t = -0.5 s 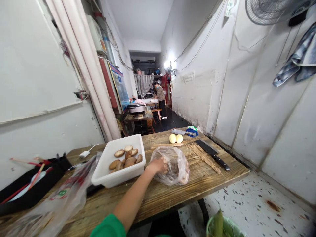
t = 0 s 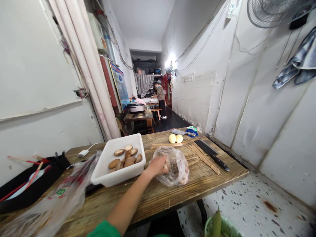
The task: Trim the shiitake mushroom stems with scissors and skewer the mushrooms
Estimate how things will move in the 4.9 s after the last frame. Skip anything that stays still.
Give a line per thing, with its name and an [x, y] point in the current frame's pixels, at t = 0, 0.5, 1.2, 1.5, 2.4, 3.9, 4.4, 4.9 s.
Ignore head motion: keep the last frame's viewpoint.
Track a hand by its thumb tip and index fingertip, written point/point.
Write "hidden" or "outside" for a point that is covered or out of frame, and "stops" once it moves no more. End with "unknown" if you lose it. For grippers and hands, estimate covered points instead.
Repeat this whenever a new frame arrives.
shiitake mushroom: hidden [198, 186] [216, 206] [219, 211] [229, 201] [221, 199] [225, 207] [227, 211]
left hand: [166, 170]/[167, 162] [194, 174]/[198, 177] [212, 188]/[223, 203] [214, 191]/[223, 208] [228, 205]/[226, 188] [216, 190]/[223, 193] [218, 190]/[229, 200] [222, 193]/[233, 209]

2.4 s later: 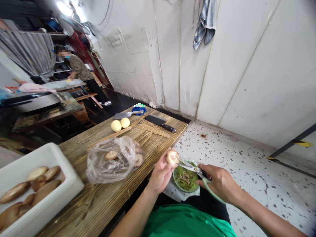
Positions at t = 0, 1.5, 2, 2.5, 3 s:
green-handled scissors: [199, 172] [196, 178] [194, 171] [197, 175] [189, 167]
shiitake mushroom: [172, 159] [170, 158] [172, 162] [174, 165] [181, 167]
left hand: [171, 163]/[171, 148] [165, 154]/[171, 152] [165, 154]/[176, 154] [169, 155]/[179, 159] unknown
right hand: [198, 179]/[198, 167] [191, 180]/[193, 176] [194, 174]/[195, 165] [195, 179]/[198, 177] [185, 168]/[186, 160]

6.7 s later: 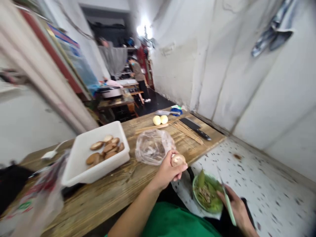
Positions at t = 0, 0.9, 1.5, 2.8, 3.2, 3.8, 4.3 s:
green-handled scissors: hidden [227, 196] [229, 197] hidden hidden [238, 206] [237, 203]
shiitake mushroom: [178, 160] [203, 172] [207, 178] hidden [219, 179] [217, 177] [216, 178]
left hand: [185, 163]/[179, 153] [203, 173]/[204, 166] [206, 175]/[209, 173] unknown

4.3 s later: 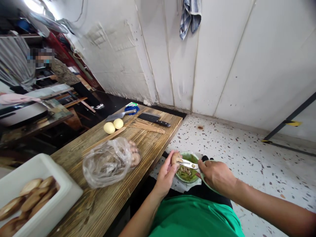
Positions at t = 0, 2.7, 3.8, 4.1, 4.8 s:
green-handled scissors: [197, 167] hidden [192, 169] [191, 168] [188, 161]
left hand: [174, 163]/[174, 150] [118, 157]/[118, 154] [153, 160]/[167, 161] [154, 157]/[166, 157] [158, 156]/[165, 157]

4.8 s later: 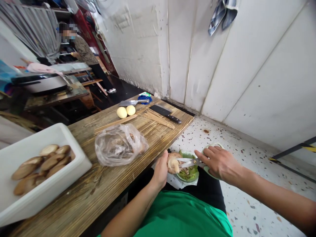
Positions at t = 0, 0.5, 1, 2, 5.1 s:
green-handled scissors: [197, 161] [200, 154] [200, 173] [195, 167] hidden
large shiitake mushroom: [174, 163] [175, 158] [176, 146] [178, 148] [139, 142]
left hand: [167, 149]/[173, 152] [169, 147]/[178, 151] [166, 140]/[178, 140] [169, 143]/[179, 140] [116, 138]/[142, 132]
right hand: [204, 159]/[197, 153] [209, 150]/[203, 148] [197, 176]/[195, 170] [194, 170]/[195, 160] unknown

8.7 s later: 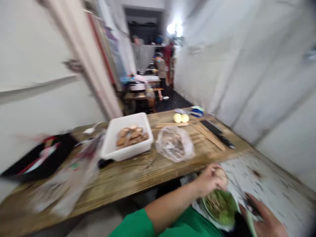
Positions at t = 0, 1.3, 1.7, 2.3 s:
green-handled scissors: [246, 201] [254, 212] [251, 215] [257, 223]
small shiitake mushroom: [220, 175] [231, 182] [230, 188] [235, 181]
left hand: [228, 189]/[222, 169] [229, 178]/[236, 177] [227, 182]/[235, 184] [232, 173]/[235, 173]
right hand: [242, 206]/[245, 196] [255, 218]/[257, 208] [251, 221]/[257, 224] [255, 225]/[258, 223]

